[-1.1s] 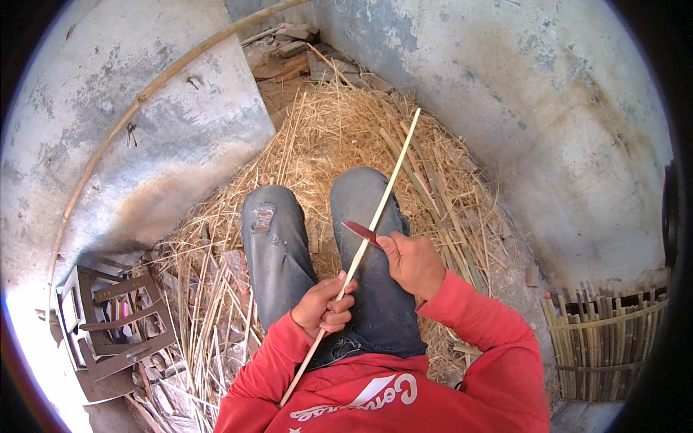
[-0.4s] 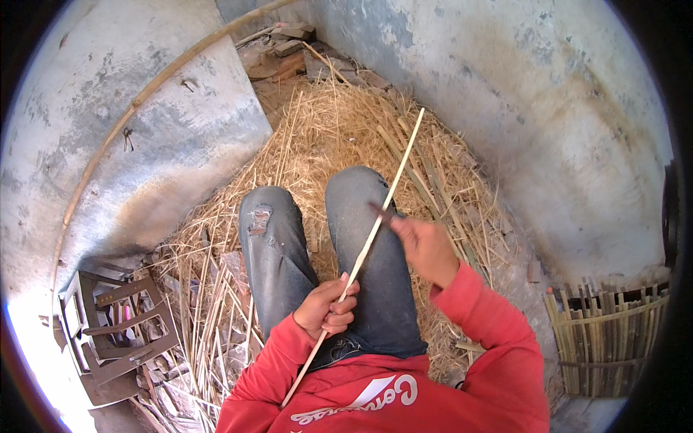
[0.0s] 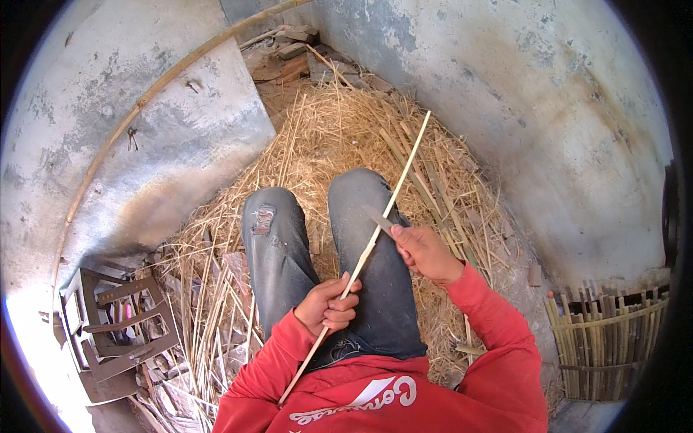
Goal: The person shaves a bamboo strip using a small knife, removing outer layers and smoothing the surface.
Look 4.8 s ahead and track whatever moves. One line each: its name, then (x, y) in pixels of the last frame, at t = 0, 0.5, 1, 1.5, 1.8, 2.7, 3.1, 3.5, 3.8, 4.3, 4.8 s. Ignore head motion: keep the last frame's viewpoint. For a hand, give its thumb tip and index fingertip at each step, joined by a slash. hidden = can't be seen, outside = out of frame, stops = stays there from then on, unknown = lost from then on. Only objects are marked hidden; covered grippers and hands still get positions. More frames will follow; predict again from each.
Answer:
long pale bamboo strip: (364, 258) (358, 258) (340, 231) (363, 250) stops
small knife with pink handle: (392, 229) (383, 245) (409, 272) (427, 163) (374, 228) (382, 257) (383, 238) (437, 195) (419, 172) (367, 274) (401, 212)
left hand: (344, 272)/(353, 288) (340, 314)/(347, 300) (335, 266)/(344, 254) (348, 288)/(354, 269) (350, 285)/(356, 268) (351, 287)/(362, 270) (356, 287)/(358, 268) (355, 284)/(357, 263) (353, 286)/(353, 265) (350, 286)/(359, 268) (345, 293)/(359, 287)
right hand: (394, 227)/(405, 261) (368, 263)/(377, 263) (385, 280)/(394, 288) (434, 170)/(433, 183) (383, 227)/(387, 235) (385, 254)/(400, 279) (373, 254)/(376, 247) (437, 203)/(435, 216) (423, 180)/(426, 195) (375, 273)/(380, 281) (407, 213)/(408, 229)

